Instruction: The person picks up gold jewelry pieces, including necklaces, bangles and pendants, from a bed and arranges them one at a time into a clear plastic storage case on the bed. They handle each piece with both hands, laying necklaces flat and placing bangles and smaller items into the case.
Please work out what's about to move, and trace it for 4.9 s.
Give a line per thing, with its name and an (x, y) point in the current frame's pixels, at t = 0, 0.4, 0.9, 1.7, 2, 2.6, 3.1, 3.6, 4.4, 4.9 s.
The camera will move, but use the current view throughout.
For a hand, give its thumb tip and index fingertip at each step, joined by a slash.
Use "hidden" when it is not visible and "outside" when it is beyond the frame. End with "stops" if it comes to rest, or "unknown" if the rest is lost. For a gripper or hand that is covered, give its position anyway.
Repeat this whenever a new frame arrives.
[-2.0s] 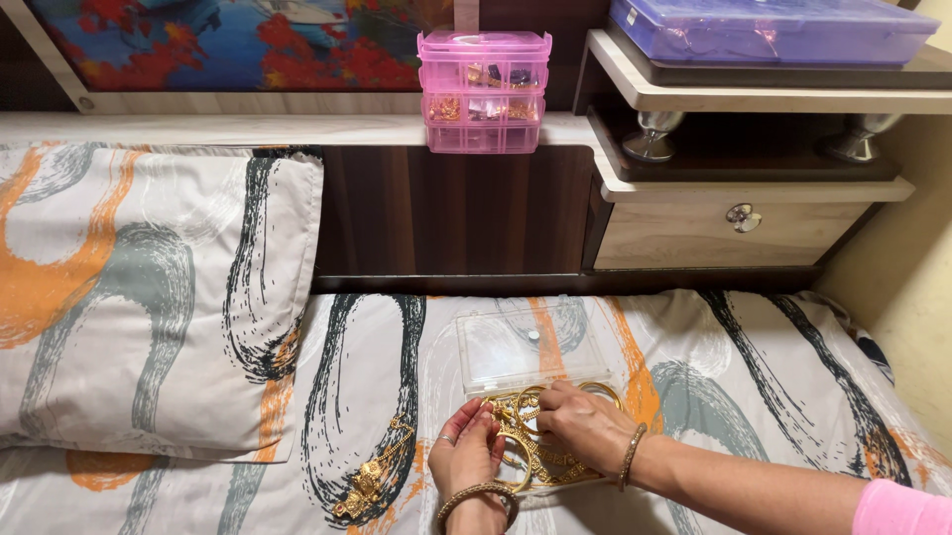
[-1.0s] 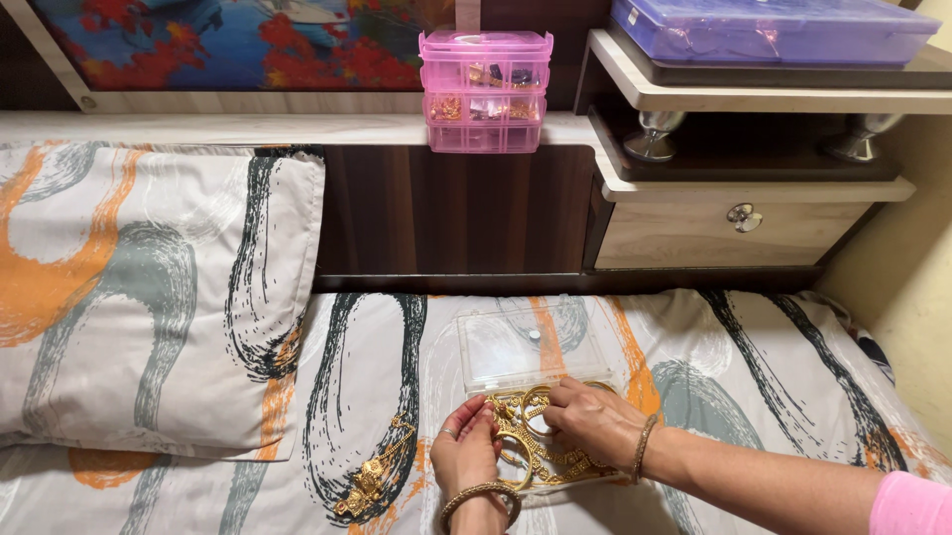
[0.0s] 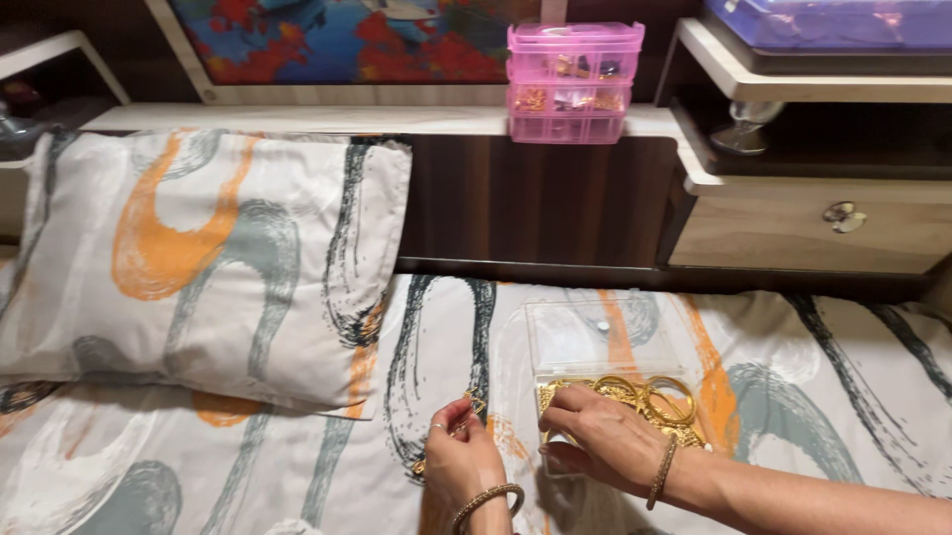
gold pendant with chain: (473, 406) (442, 430) (509, 407) (571, 359) (585, 352) (589, 350) (589, 371) (598, 385) (603, 393) (625, 389)
left hand: (472, 414)/(466, 402) (451, 439)/(438, 429) (501, 386)/(506, 385) (509, 366)/(554, 371) (562, 390)/(562, 370) (571, 381)/(570, 375) (567, 406)/(567, 402) (573, 423)/(568, 419) (566, 435)/(567, 431) unknown
right hand: (552, 456)/(549, 433) (507, 448)/(515, 441) (533, 383)/(506, 378) (597, 313)/(551, 333) (602, 310)/(557, 330) (601, 303)/(557, 324) (592, 312)/(565, 319) (590, 318)/(587, 305) (609, 297)/(601, 291) (616, 296)/(606, 290)

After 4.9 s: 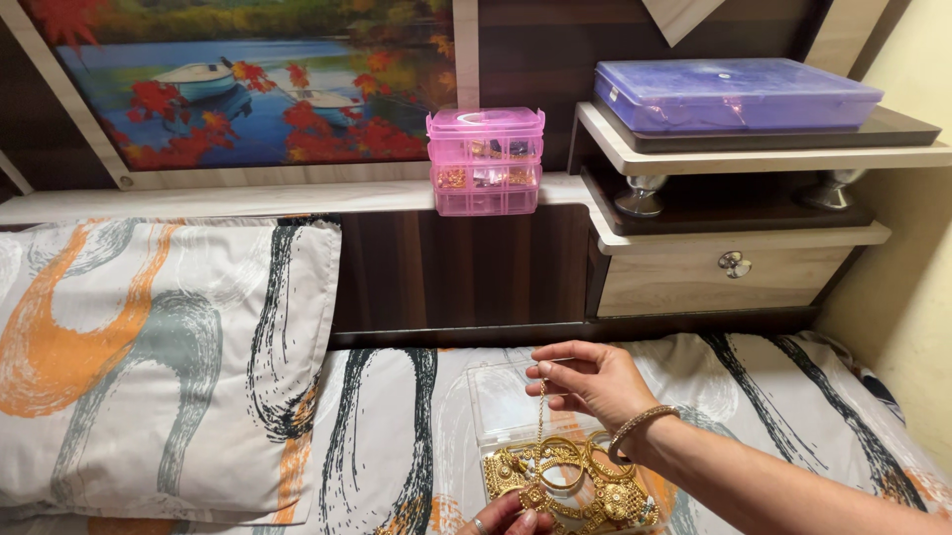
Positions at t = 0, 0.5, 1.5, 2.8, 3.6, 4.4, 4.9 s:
gold pendant with chain: (535, 479) (541, 461) (547, 463) (570, 499) (587, 511) (580, 518) hidden
right hand: (546, 363)/(537, 357) (545, 387)/(534, 384) (577, 432)/(567, 425) (606, 481)/(601, 482) (624, 498)/(619, 492) (638, 498)/(619, 482) outside/(520, 526)

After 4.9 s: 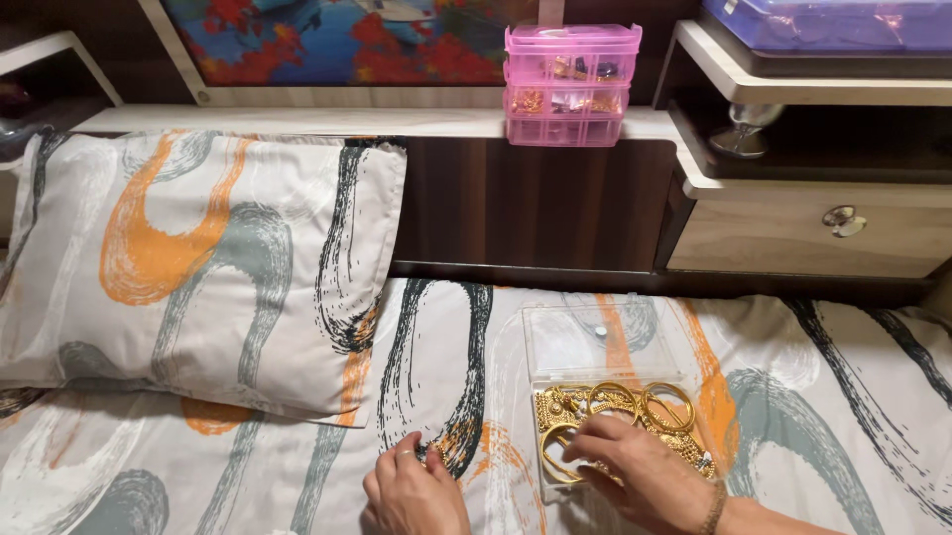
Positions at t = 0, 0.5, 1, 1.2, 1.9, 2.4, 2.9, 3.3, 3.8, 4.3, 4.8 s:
gold dangling earring: (433, 452) (470, 448) (578, 405) (611, 395) (701, 360) (695, 346) (613, 355) (523, 405) (527, 410) (589, 394) (643, 366)
gold dangling earring: (443, 475) (443, 475) (443, 475) (443, 475) (443, 475) (443, 475) (443, 475) (443, 475) (459, 473) (526, 386) (634, 348)
left hand: (434, 457)/(419, 441) (486, 458)/(467, 427) (581, 414)/(570, 392) (616, 410)/(604, 390) (691, 371)/(683, 360) (691, 385)/(675, 361) (563, 404)/(556, 388) (443, 485)/(428, 476) (473, 475)/(455, 465) (527, 394)/(521, 390) (619, 365)/(618, 357)
right hand: (583, 473)/(571, 460) (564, 456)/(550, 444) (593, 400)/(570, 391) (628, 392)/(611, 386) (749, 350)/(696, 338) (734, 330)/(697, 322) (635, 342)/(607, 337) (533, 395)/(520, 390) (533, 402)/(521, 397) (590, 376)/(582, 377) (659, 351)/(644, 342)

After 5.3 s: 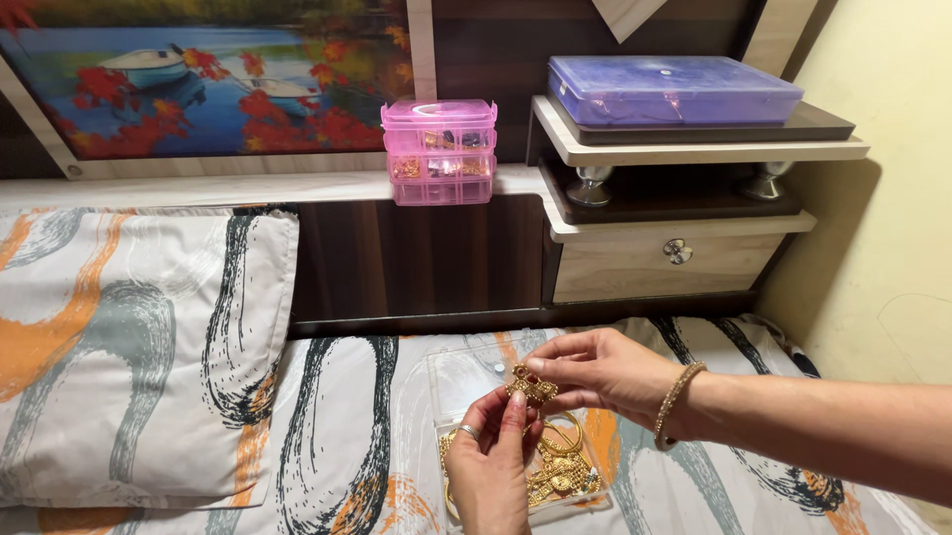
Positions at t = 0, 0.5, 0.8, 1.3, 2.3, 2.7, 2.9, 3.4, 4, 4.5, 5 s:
gold dangling earring: (540, 389) (536, 386) (530, 382) (539, 392) (544, 384) (536, 390) (542, 393) (550, 393) (552, 386) (569, 371) (554, 388)
gold dangling earring: (521, 385) (502, 437) hidden hidden hidden hidden hidden hidden hidden hidden hidden
left hand: (516, 399)/(518, 392) (528, 389)/(517, 381) (528, 387)/(512, 375) (530, 394)/(525, 380) (544, 397)/(534, 377) (534, 397)/(532, 386) (537, 399)/(538, 388) (536, 399)/(543, 389) (542, 399)/(531, 384) (520, 403)/(513, 392) (548, 415)/(531, 389)
right hand: (535, 365)/(524, 376) (541, 377)/(534, 379) (545, 383)/(531, 379) (551, 381)/(538, 380) (557, 388)/(550, 373) (554, 402)/(538, 381) (557, 400)/(543, 384) (554, 401)/(548, 380) (560, 396)/(554, 375) (576, 374)/(559, 367) (568, 383)/(551, 382)

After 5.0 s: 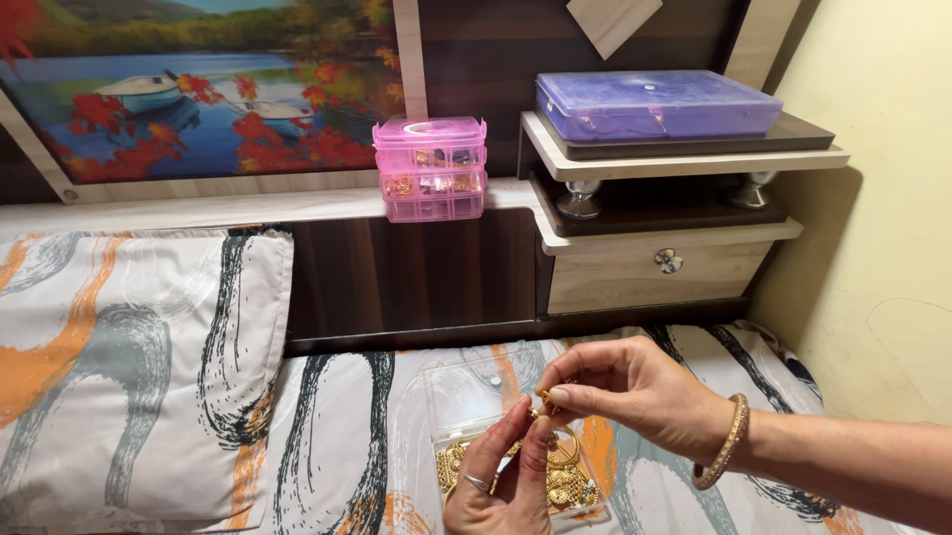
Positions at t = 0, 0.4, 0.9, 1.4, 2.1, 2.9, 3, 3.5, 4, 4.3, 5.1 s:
gold dangling earring: (547, 401) (546, 404) (541, 407) (539, 409) (538, 405) (537, 391) (532, 394) (521, 394) (532, 396) (537, 395) (547, 401)
gold dangling earring: hidden hidden hidden hidden hidden (512, 476) (506, 471) (498, 460) stops
left hand: (543, 429)/(526, 402) (538, 424)/(523, 403) (545, 428)/(527, 403) (545, 429)/(528, 408) (541, 419)/(523, 395) (545, 413)/(525, 406) (544, 408)/(521, 402) (530, 395)/(510, 388) (538, 406)/(528, 394) (532, 403)/(528, 398) (538, 405)/(533, 403)
right hand: (561, 397)/(544, 395) (559, 401)/(543, 399) (560, 403)/(545, 400) (557, 411)/(542, 401) (547, 407)/(535, 404) (551, 403)/(525, 373) (552, 403)/(521, 376) (543, 400)/(513, 380) (550, 402)/(538, 385) (546, 395)/(536, 380) (555, 400)/(543, 393)

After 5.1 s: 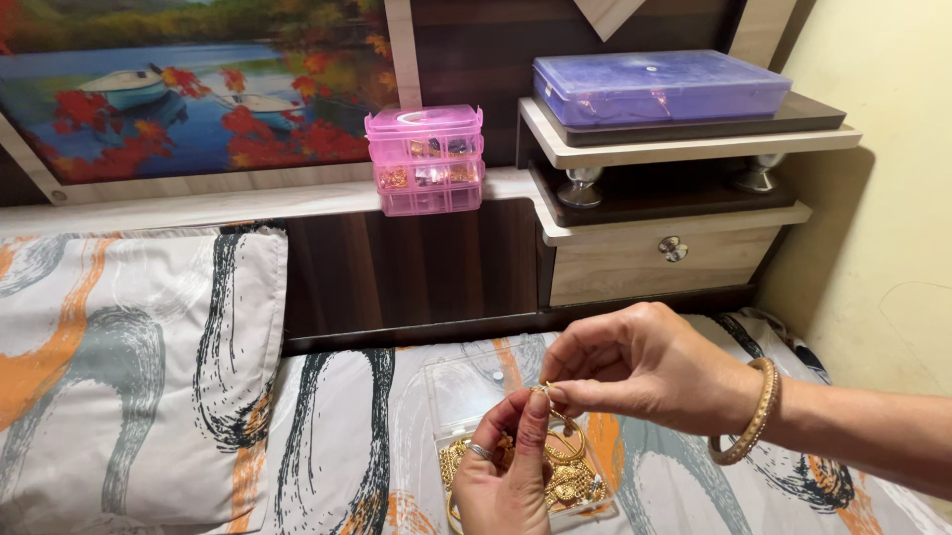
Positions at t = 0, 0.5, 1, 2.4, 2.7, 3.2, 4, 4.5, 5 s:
gold dangling earring: (552, 397) (547, 405) (579, 391) (577, 405) (567, 401) (564, 393) (556, 408) (571, 408) (565, 425)
gold dangling earring: (506, 450) (494, 462) (497, 472) (532, 467) (527, 474) (527, 472) (512, 467) (526, 460) (527, 431)
left hand: (542, 400)/(537, 398) (531, 408)/(520, 408) (548, 414)/(529, 410) (585, 413)/(558, 406) (576, 412)/(548, 399) (573, 403)/(547, 381) (552, 408)/(535, 394) (479, 421)/(507, 395) (532, 427)/(517, 386)
right hand: (560, 397)/(548, 389) (567, 400)/(550, 393) (599, 385)/(581, 386) (595, 403)/(573, 397) (589, 403)/(568, 393) (592, 389)/(575, 385) (573, 399)/(554, 400) (580, 400)/(562, 384) (573, 417)/(549, 403)

